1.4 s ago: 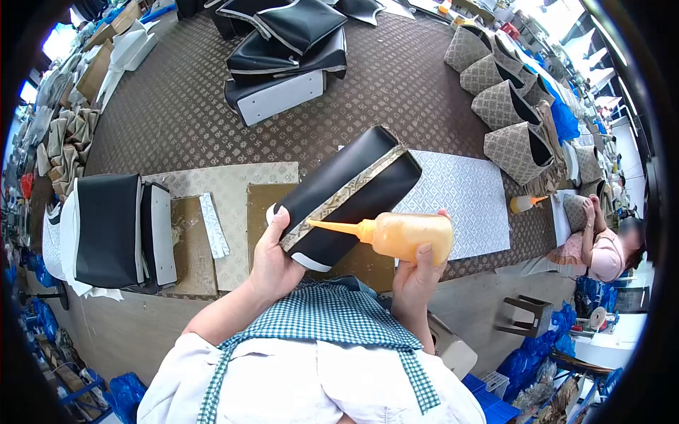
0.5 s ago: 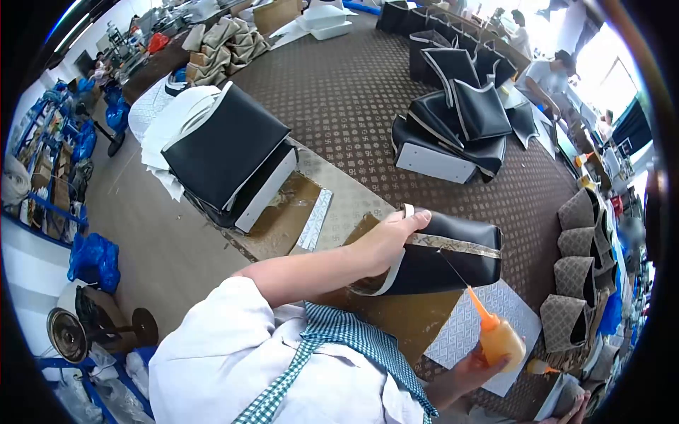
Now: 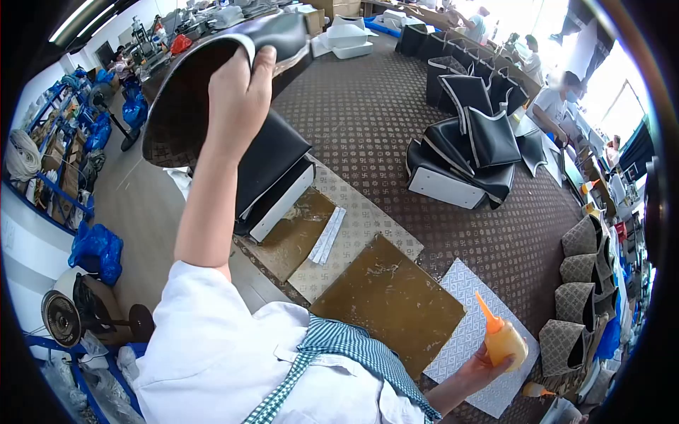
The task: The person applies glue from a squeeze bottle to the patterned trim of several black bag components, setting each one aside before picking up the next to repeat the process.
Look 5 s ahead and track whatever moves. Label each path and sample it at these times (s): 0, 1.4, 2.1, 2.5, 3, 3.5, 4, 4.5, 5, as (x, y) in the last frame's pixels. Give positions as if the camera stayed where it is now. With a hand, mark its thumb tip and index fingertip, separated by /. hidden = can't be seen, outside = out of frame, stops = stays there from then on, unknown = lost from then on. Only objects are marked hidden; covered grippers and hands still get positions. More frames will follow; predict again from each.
orange glue squeeze bottle: (504, 341) (512, 323) (507, 315) (505, 342) (511, 382) (515, 370) stops
black bag body with patterned trim: (223, 85) (216, 119) stops
black bag body with patterned trim: (443, 178) (444, 178) (419, 248) (446, 254) (466, 299) (450, 290) stops
left hand: (271, 49)/(266, 65) (423, 178)/(426, 165) (375, 247)/(371, 234) (422, 261)/(416, 259) (459, 247)/(462, 249) (411, 260)/(434, 277) (415, 267)/(434, 284) stops
right hand: (511, 355)/(515, 336) (527, 332)/(526, 322) (523, 324)/(523, 311) (519, 358)/(522, 342) (519, 402)/(528, 384) (523, 386)/(531, 374) stops

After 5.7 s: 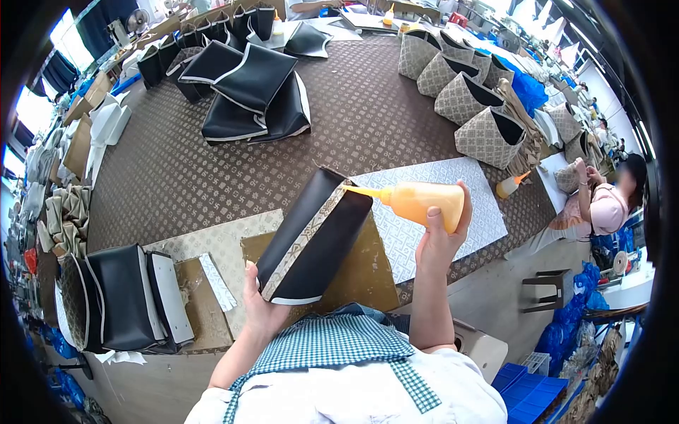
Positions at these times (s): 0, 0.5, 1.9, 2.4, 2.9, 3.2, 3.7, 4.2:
orange glue squeeze bottle: (425, 204) (424, 202) (387, 246) (386, 249) (400, 239) (409, 233) (427, 224) (421, 201)
black bag body with patterned trim: (312, 235) (314, 237) (326, 230) (327, 228) (259, 218) (224, 227) (305, 228) (303, 231)
left hand: (247, 261)/(283, 251) (246, 262)/(282, 252) (253, 258)/(287, 249) (251, 256)/(288, 246) (180, 231)/(217, 201) (249, 227)/(252, 233) (235, 244)/(254, 237) (242, 255)/(263, 245)
right hand: (431, 209)/(461, 185) (434, 203)/(457, 183) (400, 247)/(416, 215) (400, 251)/(413, 220) (428, 236)/(409, 214) (434, 232)/(421, 212) (449, 227)/(451, 204) (430, 202)/(453, 185)

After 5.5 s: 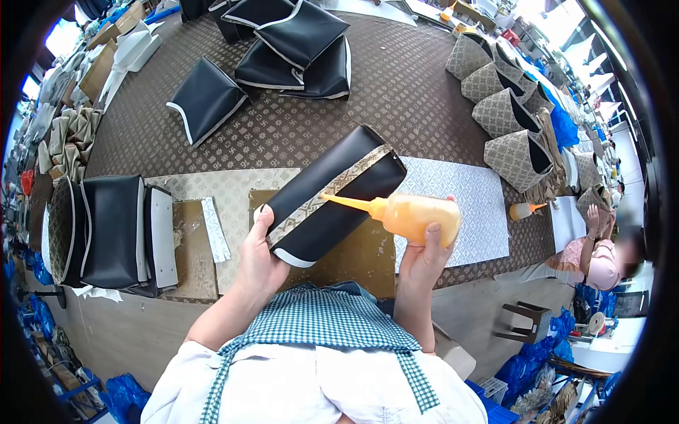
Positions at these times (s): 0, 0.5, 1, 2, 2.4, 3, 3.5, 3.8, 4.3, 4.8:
orange glue squeeze bottle: (419, 219) (410, 228) (416, 229) (503, 252) (478, 198) (459, 184) (478, 217) (478, 219) (475, 210) (467, 211)
black bag body with patterned trim: (333, 196) (333, 195) (332, 198) (425, 179) stops
black bag body with patterned trim: (208, 100) (208, 100) (208, 100) (208, 100) (208, 100) (219, 98) (334, 170) (347, 211) stops
left hand: (262, 208)/(286, 202) (252, 205)/(287, 198) (253, 185)/(283, 189) (390, 228)/(398, 214) (201, 147)/(188, 148) (220, 98)/(219, 106) (243, 166)/(267, 161) (277, 225)/(303, 222) stops
right hand: (434, 223)/(450, 199) (427, 236)/(440, 205) (443, 232)/(431, 203) (519, 265)/(513, 248) (495, 206)/(485, 194) (482, 186)/(473, 173) (504, 228)/(499, 206) (500, 231)/(504, 210) (485, 216)/(508, 204) (480, 216)/(496, 202)

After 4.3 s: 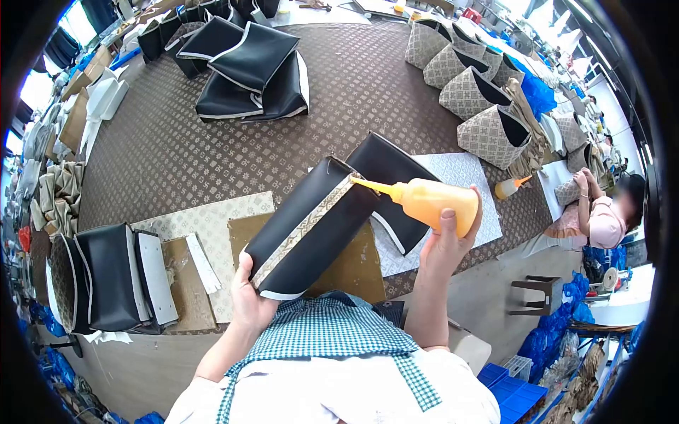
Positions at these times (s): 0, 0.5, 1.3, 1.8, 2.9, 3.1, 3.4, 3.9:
orange glue squeeze bottle: (437, 205) (430, 208) (399, 235) (379, 249) (422, 230) (437, 228) (435, 213) (408, 186)
black bag body with patterned trim: (309, 229) (307, 228) (314, 224) (316, 222) (276, 188) (290, 208) (292, 224) (289, 224)
left hand: (241, 253)/(269, 244) (243, 253)/(268, 244) (248, 249)/(272, 240) (258, 248)/(279, 237) (227, 194)/(231, 179) (222, 233)/(241, 215) (232, 254)/(254, 238) (228, 252)/(255, 236)
right hand: (447, 210)/(475, 191) (443, 211)/(463, 191) (414, 239)/(433, 208) (397, 254)/(414, 216) (447, 233)/(440, 207) (461, 234)/(458, 208) (451, 217)/(463, 196) (418, 186)/(443, 166)

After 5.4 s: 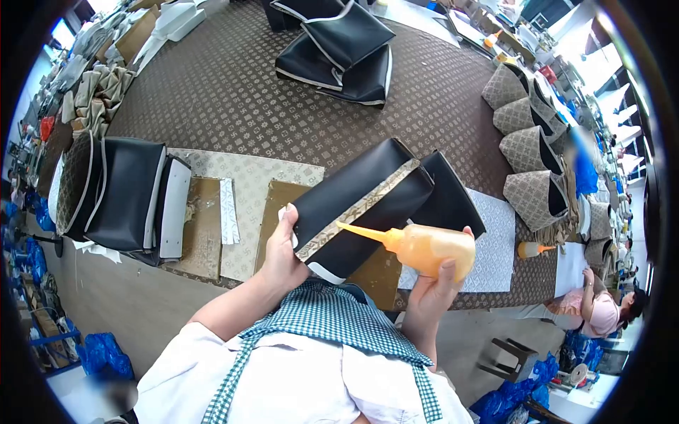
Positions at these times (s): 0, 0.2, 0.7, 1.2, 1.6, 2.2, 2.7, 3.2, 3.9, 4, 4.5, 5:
orange glue squeeze bottle: (433, 250) (420, 249) (448, 214) (446, 174) (448, 173) (458, 197) (487, 257) (493, 254) (496, 246) (496, 245) (481, 250) (465, 258)
black bag body with patterned trim: (359, 210) (367, 201) (189, 81) (174, 107) stops
black bag body with patterned trim: (307, 64) (307, 64) (307, 64) (307, 64) (299, 63) (304, 164) (344, 153) (378, 226) (378, 223) stops
left hand: (291, 207)/(323, 206) (299, 182)/(320, 184) (163, 65)/(167, 77) (332, 91)/(341, 75) (320, 83)/(321, 83) (325, 257)/(322, 250) (325, 83)/(314, 92) (323, 225)/(345, 227) unknown
right hand: (454, 260)/(467, 231) (447, 256)/(453, 222) (473, 221)/(470, 200) (465, 174)/(461, 168) (463, 175)/(459, 172) (476, 202)/(469, 186) (509, 270)/(504, 244) (513, 270)/(516, 247) (503, 252)/(526, 247) (504, 252)/(525, 244) (495, 259)/(508, 244) (483, 267)/(494, 245)

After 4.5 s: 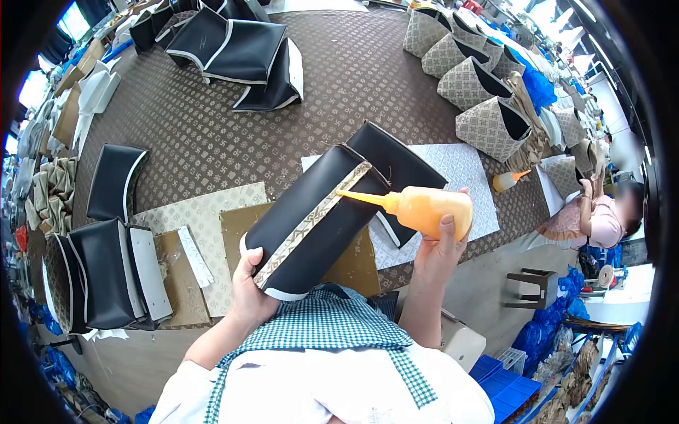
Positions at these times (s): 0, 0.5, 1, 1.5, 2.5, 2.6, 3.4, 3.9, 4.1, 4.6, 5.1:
orange glue squeeze bottle: (432, 212) (412, 228) (390, 251) (383, 243) (446, 212) (443, 204) (408, 191) (395, 213) (384, 228) (372, 243) (377, 231)
black bag body with patterned trim: (314, 223) (313, 222) (303, 209) (294, 197) (293, 213) (294, 213) (293, 214) (292, 214) (292, 215) (293, 214) (283, 206)
right hand: (448, 218)/(463, 194) (432, 234)/(444, 202) (407, 261)/(432, 216) (414, 241)/(399, 206) (467, 220)/(475, 194) (462, 210)/(475, 189) (424, 192)/(438, 170) (413, 215)/(428, 184) (400, 236)/(421, 194) (387, 253)/(412, 204) (402, 233)/(400, 191)

